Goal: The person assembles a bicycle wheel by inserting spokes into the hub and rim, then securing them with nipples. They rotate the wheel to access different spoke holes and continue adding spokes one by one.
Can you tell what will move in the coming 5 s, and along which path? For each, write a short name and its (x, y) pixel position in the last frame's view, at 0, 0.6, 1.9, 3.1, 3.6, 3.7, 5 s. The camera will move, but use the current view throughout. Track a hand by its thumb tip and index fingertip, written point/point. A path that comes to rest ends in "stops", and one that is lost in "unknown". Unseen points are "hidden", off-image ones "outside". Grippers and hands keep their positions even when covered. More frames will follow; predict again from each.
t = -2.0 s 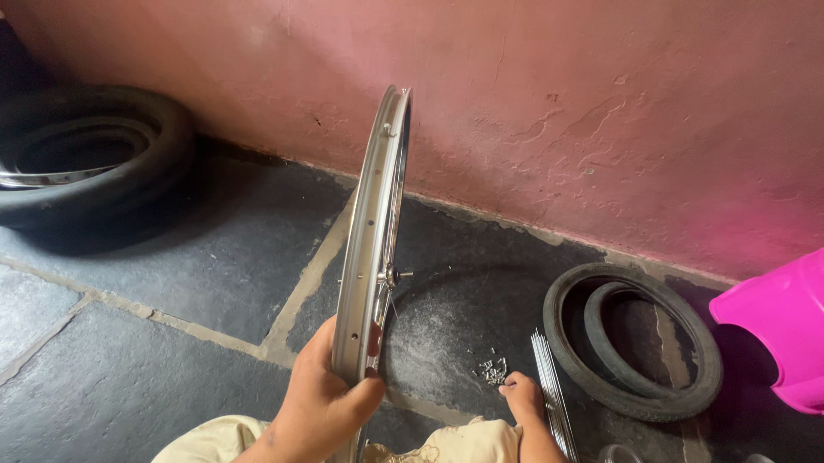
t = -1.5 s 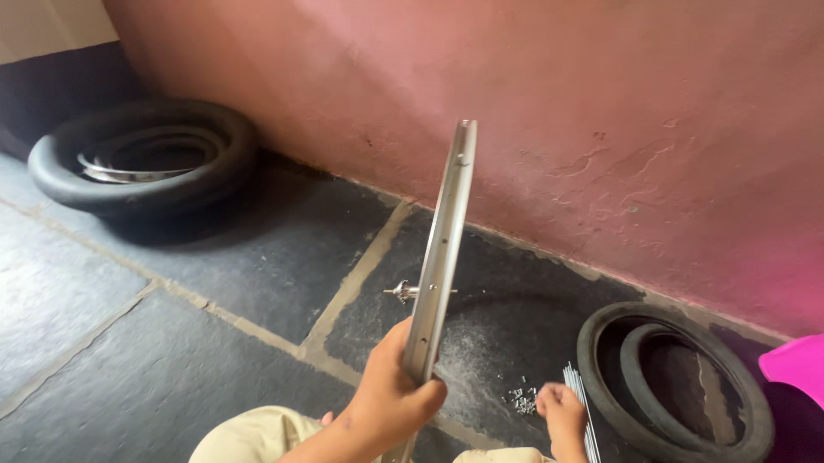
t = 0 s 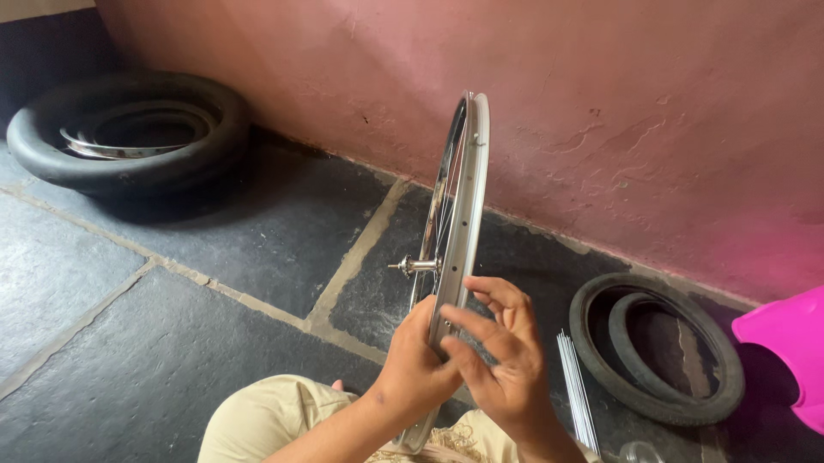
silver bicycle wheel with hub: (448, 264) (450, 267) (446, 272) (437, 237) (449, 245) (457, 256) (450, 284)
left hand: (465, 340)/(458, 312) (462, 344)/(462, 311) (461, 355)/(454, 318) (442, 281)/(425, 232) (438, 344)/(438, 319) (453, 338)/(451, 306) (488, 378)/(448, 350)
right hand: (443, 341)/(450, 313) (433, 338)/(451, 323) (442, 350)/(445, 334) (427, 339)/(418, 338) (450, 338)/(441, 343) (464, 341)/(455, 349) (453, 319)/(437, 323)

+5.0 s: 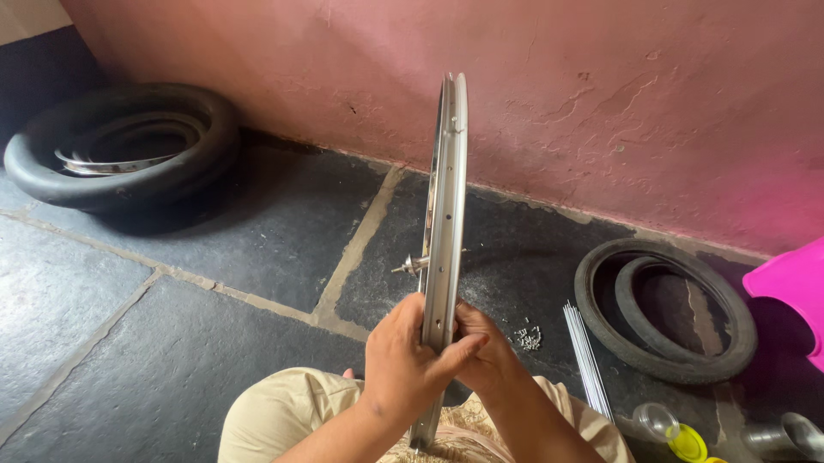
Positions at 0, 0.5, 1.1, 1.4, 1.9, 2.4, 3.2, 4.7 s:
silver bicycle wheel with hub: (440, 257) (443, 253) (443, 216) (453, 210) (452, 225) (439, 241) stops
small metal spoke nipple: hidden hidden hidden hidden hidden (442, 288) (433, 286) (434, 305)
left hand: (481, 343)/(440, 320) (451, 357)/(451, 301) (451, 287)/(450, 251) (460, 283)/(462, 245) (463, 303)/(460, 268) (449, 329)/(450, 284) (460, 321)/(443, 301) (461, 334)/(452, 303)
right hand: (448, 293)/(433, 298) (470, 313)/(462, 312) (524, 334)/(521, 323) (518, 339)/(512, 341) (524, 281)/(527, 278) (449, 288)/(443, 276) (431, 303)/(432, 288) (431, 313)/(438, 304)

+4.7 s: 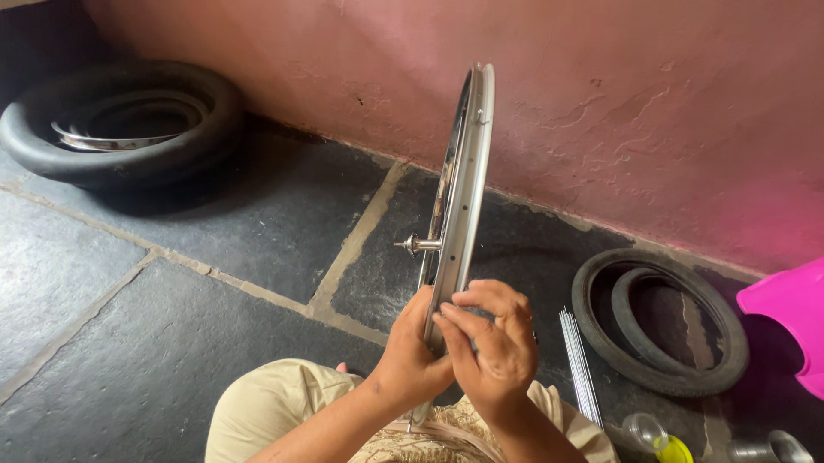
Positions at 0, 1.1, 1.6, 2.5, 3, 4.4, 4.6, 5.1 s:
silver bicycle wheel with hub: (451, 243) (426, 232) (454, 235) (450, 232) (429, 212) (463, 202) (446, 192) (414, 186)
left hand: (465, 338)/(457, 307) (414, 313)/(404, 228) (469, 340)/(419, 248) (456, 228)/(450, 232) (453, 219)/(437, 220) (430, 204)/(425, 206) (432, 194)/(426, 194) (421, 199)/(416, 201)
right hand: (438, 317)/(446, 308) (540, 301)/(548, 288) (441, 300)/(457, 242) (460, 339)/(442, 304) (406, 362)/(390, 350) (443, 300)/(422, 279) (423, 309)/(412, 296) (413, 324)/(411, 323)

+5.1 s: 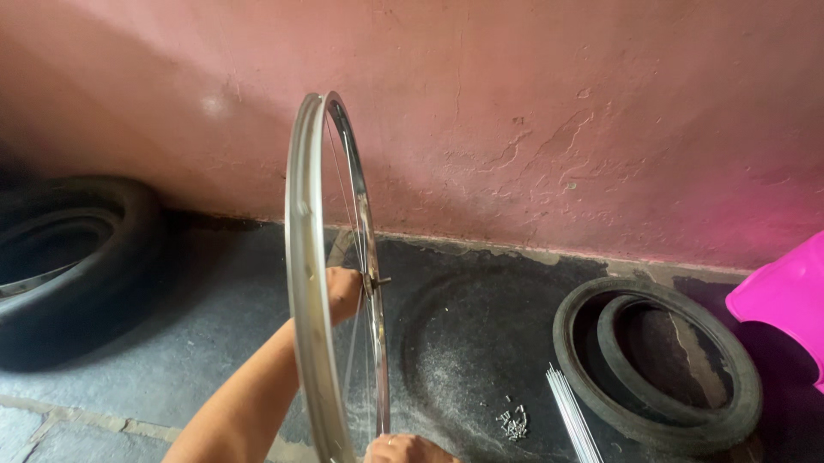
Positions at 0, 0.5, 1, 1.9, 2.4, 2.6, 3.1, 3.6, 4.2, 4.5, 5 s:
silver bicycle wheel with hub: (345, 280) (392, 310) (366, 322) (364, 294) (341, 318) (319, 322) (330, 352) (324, 363) (315, 367) (340, 367) (346, 373)
single metal spoke: hidden hidden hidden hidden hidden hidden hidden hidden (586, 437) (449, 451) (448, 444)
bundle of metal spokes: (575, 424) (575, 424) (575, 424) (575, 424) (575, 424) (575, 424) (583, 446) (593, 453) (588, 442) stops
left hand: (356, 294)/(352, 296) (368, 321)/(365, 324) (363, 326)/(361, 324) (370, 299)/(367, 299) (358, 322)/(356, 325) (354, 337)/(350, 336) (354, 352)/(351, 356) (348, 359)/(347, 363) (349, 358)/(344, 365) (354, 366)/(353, 372) (368, 367)/(362, 374)
right hand: (375, 459)/(375, 453) (456, 351)/(438, 330) (410, 456)/(366, 407) (371, 452)/(358, 435) (420, 451)/(395, 435) (554, 447)/(549, 420) outside outside (495, 424)/(492, 412) (393, 447)/(396, 441) (404, 441)/(400, 441)

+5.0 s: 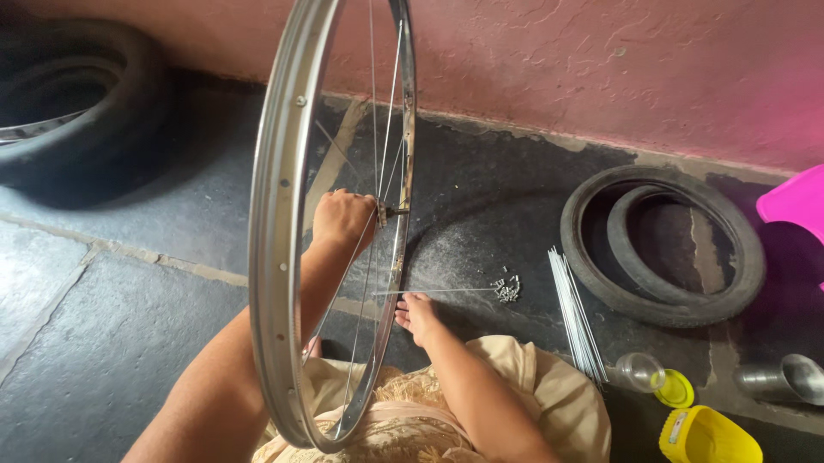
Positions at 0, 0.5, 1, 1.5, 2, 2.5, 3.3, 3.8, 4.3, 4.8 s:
silver bicycle wheel with hub: (348, 213) (350, 216) (353, 214) (366, 217) (370, 216) (370, 212) (359, 215) stops
single metal spoke: (440, 291) (443, 282) (446, 270) (446, 266) (417, 286) (334, 264) (306, 247) (307, 251) (305, 239) (309, 240)
left hand: (368, 210)/(363, 217) (365, 212)/(365, 215) (374, 218)/(370, 219) (379, 241)/(377, 216) (345, 299)/(338, 286) (278, 263)/(265, 252) (229, 255)/(218, 256) (249, 256)/(237, 254) (252, 236)/(220, 236) (254, 240)/(225, 242)
right hand: (401, 284)/(398, 285) (406, 259)/(415, 232) (404, 222)/(401, 196) (413, 218)/(407, 206) stops

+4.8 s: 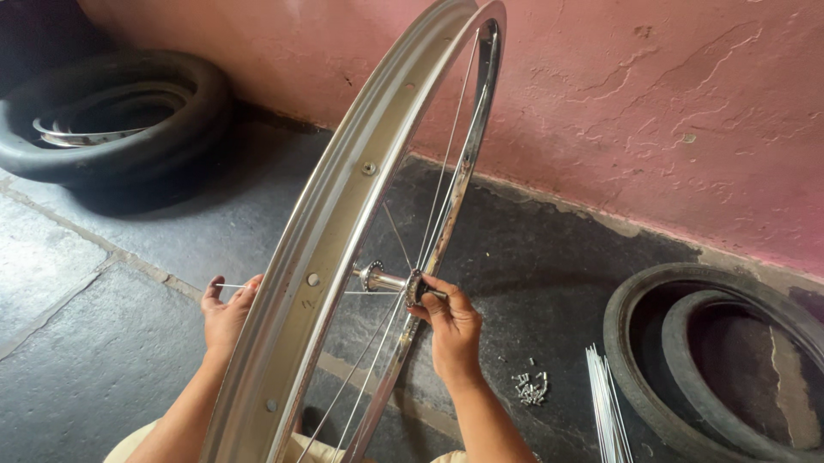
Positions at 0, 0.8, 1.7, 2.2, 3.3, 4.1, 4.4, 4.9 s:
silver bicycle wheel with hub: (366, 275) (363, 277) (359, 277) (358, 277) (357, 278) (349, 279) (345, 281) (341, 281)
left hand: (249, 280)/(220, 276) (250, 287)/(223, 275) (257, 295)/(234, 283) (264, 292)/(246, 281) (295, 370)/(274, 373) (296, 378)/(275, 384) (298, 378)/(292, 378) (300, 382)/(287, 393)

